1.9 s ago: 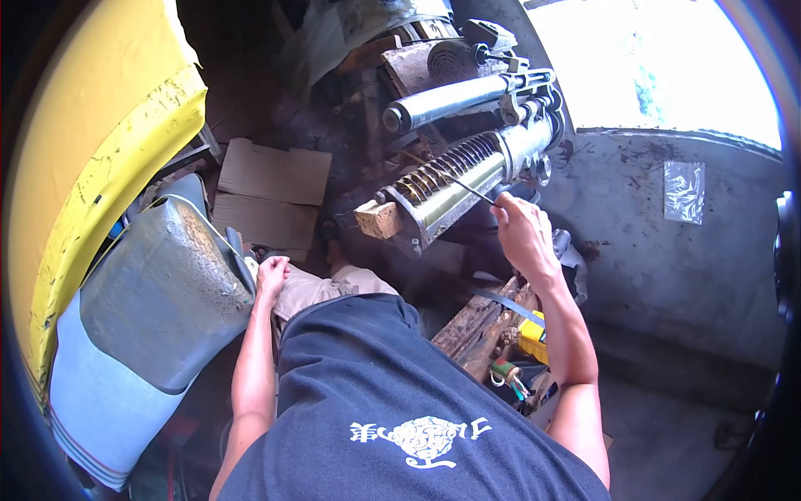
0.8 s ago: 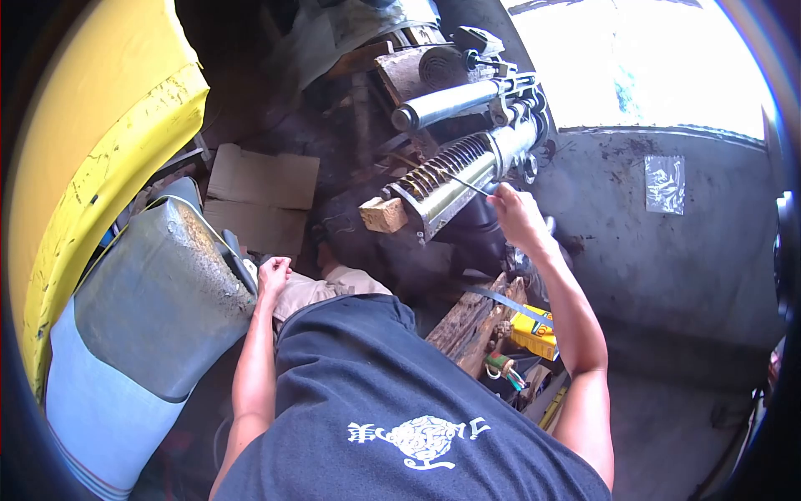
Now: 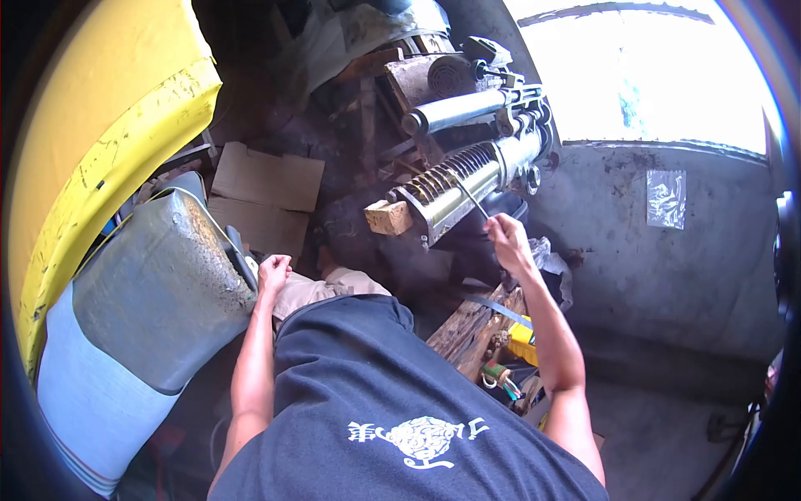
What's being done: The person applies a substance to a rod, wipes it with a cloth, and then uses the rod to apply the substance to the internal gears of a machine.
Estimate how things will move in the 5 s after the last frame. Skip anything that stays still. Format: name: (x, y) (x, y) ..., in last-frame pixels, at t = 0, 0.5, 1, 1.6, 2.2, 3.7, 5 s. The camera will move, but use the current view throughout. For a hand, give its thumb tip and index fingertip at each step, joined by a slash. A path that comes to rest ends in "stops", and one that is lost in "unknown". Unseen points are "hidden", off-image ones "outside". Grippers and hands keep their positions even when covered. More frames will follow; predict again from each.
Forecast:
thin metal rod with a dark T-handle: (479, 208) (484, 202) (474, 212) (478, 206) (473, 210) (472, 191) (482, 188)
right hand: (490, 219)/(486, 229) (497, 218)/(498, 210) (485, 224)/(481, 224) (493, 217)/(495, 220) (483, 219)/(481, 232) (485, 201)/(487, 198) (489, 194)/(494, 189)

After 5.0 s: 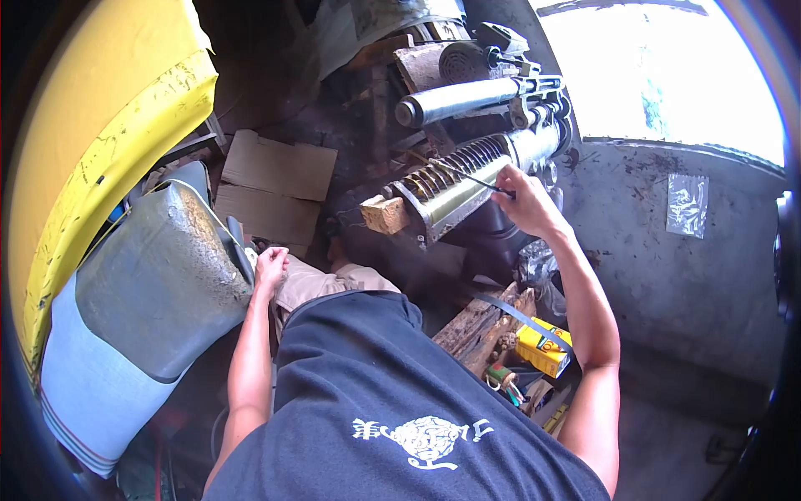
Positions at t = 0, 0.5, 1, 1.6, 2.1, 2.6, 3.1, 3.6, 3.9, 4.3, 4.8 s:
thin metal rod with a dark T-handle: (488, 185) (479, 191) (477, 188) (477, 181) (475, 194) (473, 193) (478, 194) (475, 198) (476, 198) (480, 190) (476, 182)
right hand: (497, 192)/(502, 187) (491, 200)/(496, 200) (492, 198)/(494, 196) (494, 187)/(496, 186) (483, 207)/(490, 207) (485, 202)/(485, 212) (485, 206)/(492, 209) (487, 203)/(486, 218) (487, 203)/(484, 220) (487, 203)/(492, 201) (491, 192)/(495, 189)

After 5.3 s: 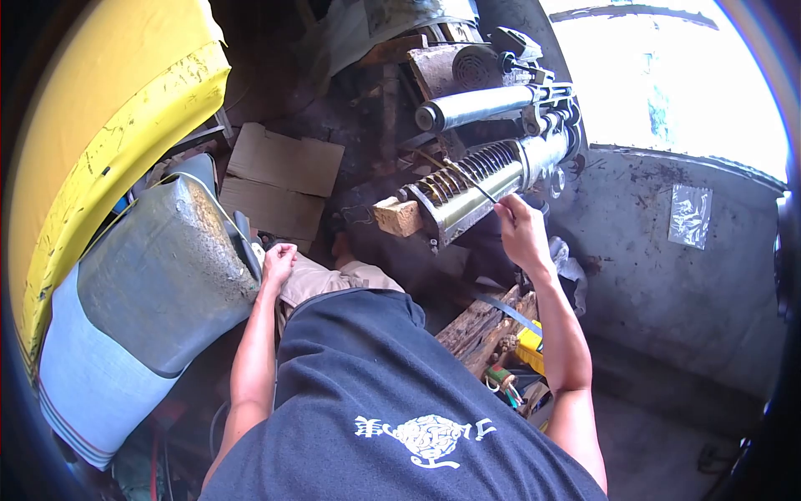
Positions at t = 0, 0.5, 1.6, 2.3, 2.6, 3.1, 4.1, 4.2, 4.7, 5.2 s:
thin metal rod with a dark T-handle: (487, 195) (491, 196) (474, 220) (480, 217) (468, 229) (470, 217) (461, 229) (464, 223) (460, 228) (466, 224)
right hand: (500, 205)/(503, 206) (500, 205)/(500, 216) (498, 236)/(491, 228) (501, 231)/(502, 226) (478, 246)/(476, 253) (485, 233)/(484, 235) (468, 236)/(467, 247) (472, 229)/(472, 241) (470, 246)/(468, 247) (488, 239)/(490, 229)

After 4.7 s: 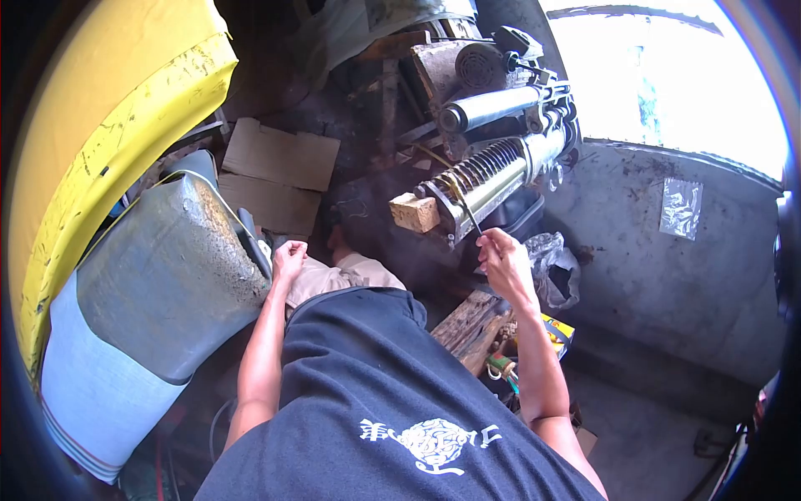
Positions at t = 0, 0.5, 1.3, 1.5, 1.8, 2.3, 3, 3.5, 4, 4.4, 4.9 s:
thin metal rod with a dark T-handle: (474, 223) (484, 220) (501, 198) (503, 183) (496, 173) (503, 178) (507, 173) (515, 172) (508, 174) (508, 175) (506, 189)
right hand: (485, 240)/(482, 241) (504, 234)/(506, 224) (533, 204)/(525, 193) (535, 181)/(522, 171) (525, 170)/(516, 165) (525, 172)/(520, 169) (528, 158)/(525, 158) (535, 166)/(534, 164) (535, 172)/(524, 164) (539, 172)/(525, 163) (527, 190)/(528, 185)

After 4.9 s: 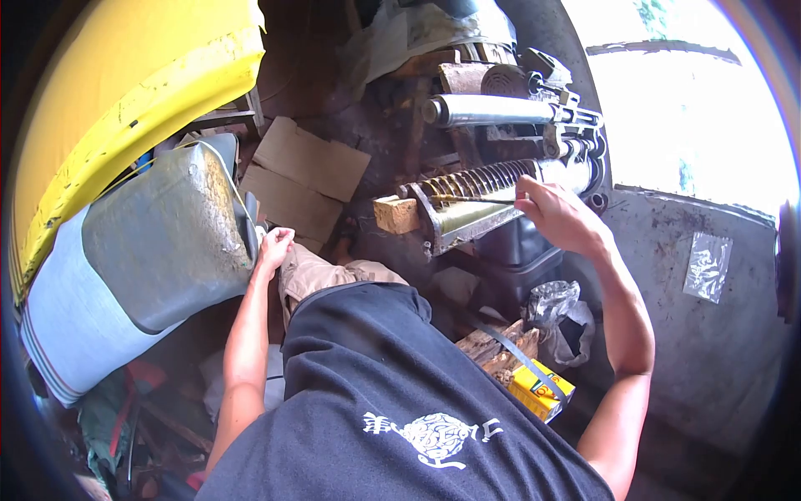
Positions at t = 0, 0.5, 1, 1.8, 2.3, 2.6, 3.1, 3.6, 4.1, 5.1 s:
thin metal rod with a dark T-handle: (498, 200) (493, 220) (484, 212) (465, 217) (460, 213) (466, 208) (475, 210) (458, 220) (453, 208) (462, 227)
right hand: (521, 203)/(524, 199) (501, 233)/(504, 221) (506, 225)/(503, 218) (483, 240)/(483, 231) (478, 236)/(478, 231) (491, 224)/(487, 223) (476, 224)/(478, 222) (469, 241)/(473, 244) (464, 227)/(470, 222) (472, 243)/(472, 248)

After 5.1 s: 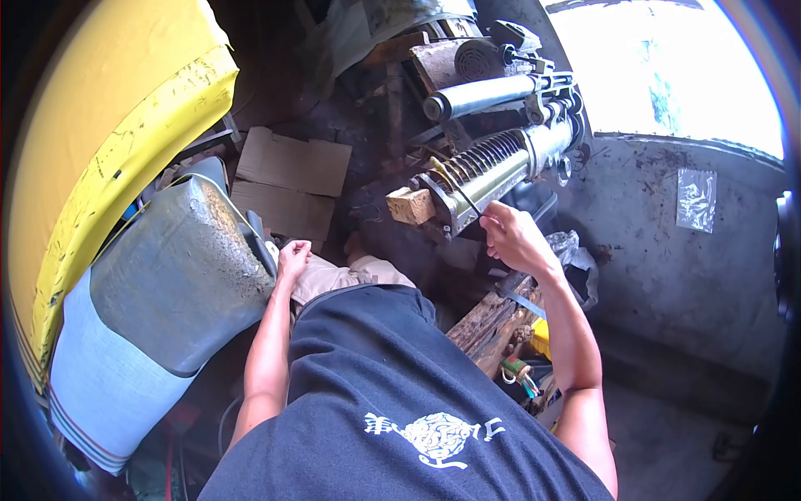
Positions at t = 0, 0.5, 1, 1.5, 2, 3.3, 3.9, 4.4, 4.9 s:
thin metal rod with a dark T-handle: (474, 207) (480, 200) (484, 184) (486, 183) (490, 183) (488, 198) (479, 206) (478, 201) (472, 207)
right hand: (486, 220)/(486, 224) (494, 211)/(498, 206) (500, 190)/(502, 187) (504, 185)/(506, 186) (506, 188)/(506, 187) (501, 207)/(504, 205) (492, 216)/(491, 218) (493, 208)/(489, 215) (481, 218)/(480, 230)

